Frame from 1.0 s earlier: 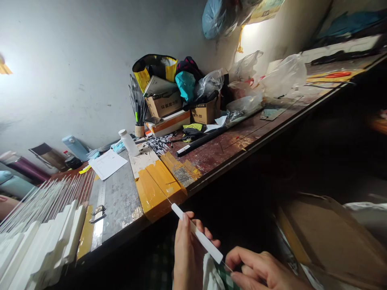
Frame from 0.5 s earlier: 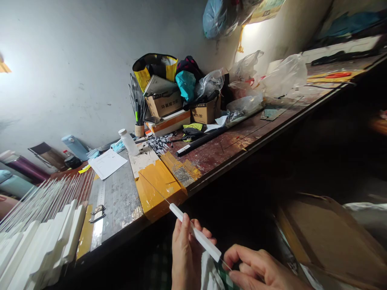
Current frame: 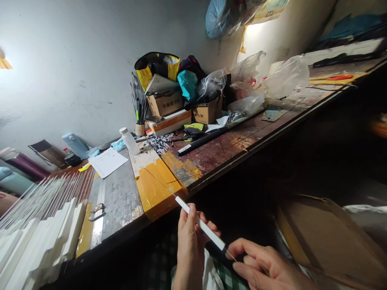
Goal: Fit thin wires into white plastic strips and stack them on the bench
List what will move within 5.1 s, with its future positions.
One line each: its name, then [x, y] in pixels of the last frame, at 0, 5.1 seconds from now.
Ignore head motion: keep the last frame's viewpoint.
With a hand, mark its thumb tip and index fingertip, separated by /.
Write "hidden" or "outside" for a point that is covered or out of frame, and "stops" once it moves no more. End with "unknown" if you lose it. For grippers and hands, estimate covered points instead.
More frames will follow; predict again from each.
white plastic strip with thin wire: [200, 223] [188, 236]
left hand: [194, 203]/[195, 208] [176, 212]/[181, 209]

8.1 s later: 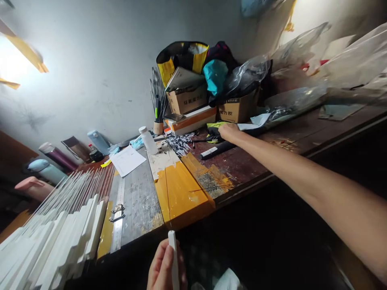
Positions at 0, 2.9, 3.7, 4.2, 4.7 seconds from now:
right hand: [214, 134]/[216, 130] outside/[245, 288] [266, 267]/[251, 261] [259, 274]/[251, 270] [260, 277]/[255, 276]

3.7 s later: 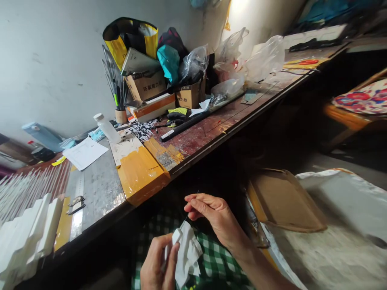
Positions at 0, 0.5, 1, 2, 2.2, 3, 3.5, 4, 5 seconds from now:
white plastic strip with thin wire: [171, 248] [171, 249] [172, 248] [151, 243] [146, 242] [134, 260] [124, 244] [107, 257] [72, 286]
right hand: [191, 199]/[185, 200] [187, 205]/[185, 206] [189, 207]/[188, 209] [177, 162]/[171, 161] [169, 159]/[164, 162] [166, 220]/[159, 228] [170, 225]/[168, 225] [169, 157]/[159, 159] [83, 230]/[72, 233]

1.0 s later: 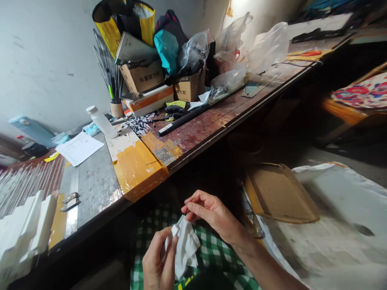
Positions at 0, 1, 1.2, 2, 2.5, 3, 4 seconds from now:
white plastic strip with thin wire: [170, 243] [149, 239] [144, 238] [132, 257] [121, 240] [104, 254] [69, 283]
right hand: [187, 203]/[187, 205] [175, 157]/[169, 156] [167, 154]/[162, 157] [164, 216]/[157, 224] [168, 221]/[166, 221] [167, 152]/[156, 154] [78, 227]/[67, 230]

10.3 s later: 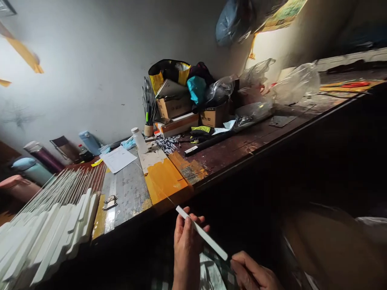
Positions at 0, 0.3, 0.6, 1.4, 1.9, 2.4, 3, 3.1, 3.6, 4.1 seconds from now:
white plastic strip with thin wire: [202, 233] [210, 217] [205, 211] [204, 214] [204, 211] [206, 209] [204, 214] [204, 214] [201, 214] [201, 213]
left hand: [188, 215]/[187, 210] [198, 201]/[195, 200] [197, 195]/[195, 200] [192, 197]/[195, 197] [193, 193]/[197, 195] [195, 192]/[198, 197] [192, 198]/[196, 200] [192, 197]/[196, 202] [191, 195]/[196, 199] [193, 194]/[194, 202]

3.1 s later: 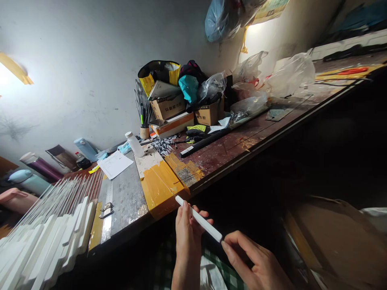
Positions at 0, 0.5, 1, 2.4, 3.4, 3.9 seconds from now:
white plastic strip with thin wire: [199, 218] [196, 219] [196, 217] [200, 217] [193, 221] [187, 224]
left hand: [187, 200]/[191, 205] [186, 198]/[191, 202] [188, 197]/[189, 206] [187, 205]/[190, 203] [184, 205]/[185, 208] [178, 206]/[180, 207]
right hand: [223, 244]/[226, 255] [221, 244]/[223, 254] [220, 245]/[223, 256] [224, 243]/[230, 255] [215, 245]/[221, 261] unknown

